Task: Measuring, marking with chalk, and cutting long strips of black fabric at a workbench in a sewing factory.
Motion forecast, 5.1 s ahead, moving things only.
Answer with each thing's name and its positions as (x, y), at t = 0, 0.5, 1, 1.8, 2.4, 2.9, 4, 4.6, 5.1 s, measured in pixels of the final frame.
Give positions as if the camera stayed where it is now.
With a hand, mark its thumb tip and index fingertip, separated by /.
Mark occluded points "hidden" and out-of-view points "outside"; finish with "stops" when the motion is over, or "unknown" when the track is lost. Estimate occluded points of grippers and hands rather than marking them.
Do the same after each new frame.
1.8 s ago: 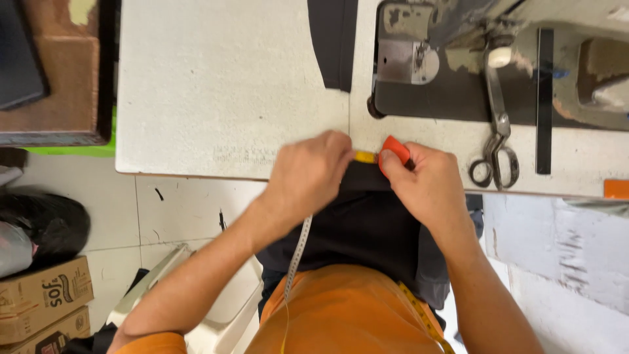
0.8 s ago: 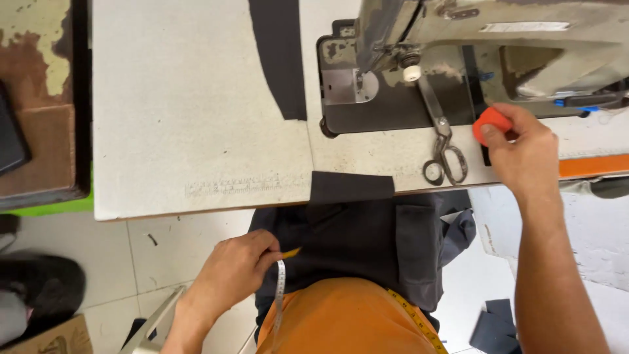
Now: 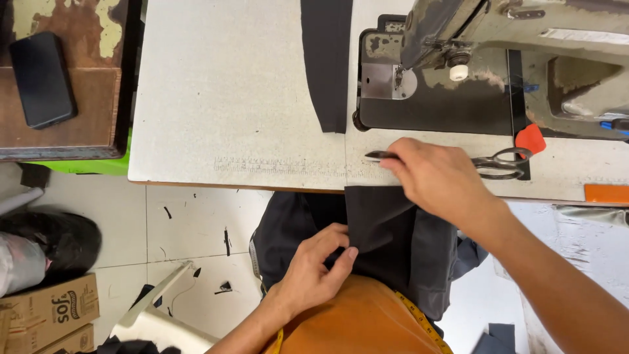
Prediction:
metal tailor's scissors: (457, 162) (402, 121) (404, 197) (409, 248) (459, 223) (511, 159) (497, 135) stops
yellow measuring tape: (278, 339) (278, 339) (278, 339) (278, 339) (278, 339) (278, 339) (278, 339) (240, 326) (200, 287)
long black fabric strip: (326, 59) (330, 47) (323, 70) (318, 86) (350, 74) (328, 69) (344, 80) (358, 86) (358, 86)
black fabric strip: (375, 214) (368, 240) (329, 240) hidden hidden hidden hidden hidden hidden
left hand: (353, 249)/(347, 255) (349, 262)/(345, 265) (296, 195)/(285, 197) (314, 22)/(318, 18) outside (318, 54)/(309, 18) (328, 81)/(308, 35) (232, 285)/(243, 273) (165, 205)/(167, 193)
right hand: (386, 162)/(397, 157) (331, 113)/(341, 83) (331, 201)/(336, 186) (361, 232)/(368, 238) (372, 215)/(371, 211) (430, 140)/(434, 123) (358, 177)/(356, 148) (341, 200)/(336, 173) (360, 211)/(354, 183)

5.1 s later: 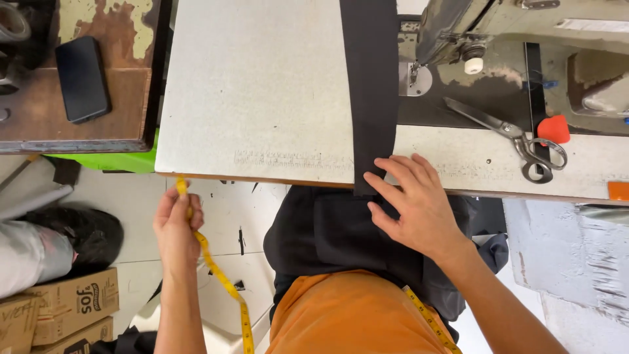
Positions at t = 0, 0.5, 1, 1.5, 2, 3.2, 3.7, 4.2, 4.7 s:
orange-red tailor's chalk: (553, 130) (553, 130) (553, 130) (555, 125) (400, 205) (383, 201) (402, 145) (399, 148) (406, 157)
yellow measuring tape: (216, 270) (271, 253) (287, 242) (314, 217) (299, 237) (300, 232) (300, 238) (299, 235) (312, 276)
long black fabric strip: (371, 79) (371, 79) (371, 79) (371, 79) (371, 79) (371, 79) (371, 79) (371, 79) (371, 100)
left hand: (185, 196)/(187, 185) (340, 168)/(345, 168) (352, 164)/(350, 166) (356, 166)/(352, 167) (355, 163)/(350, 164) (350, 155)/(350, 157) (351, 155)/(345, 157) (350, 153)/(345, 157) (368, 198)/(362, 197)
right hand: (370, 202)/(365, 174) (368, 202)/(370, 167) (365, 204)/(364, 176) (543, 130)/(574, 129) (386, 208)/(395, 209) (371, 201)/(377, 203) (401, 149)/(406, 166) (400, 152)/(408, 171) (395, 158)/(409, 179)

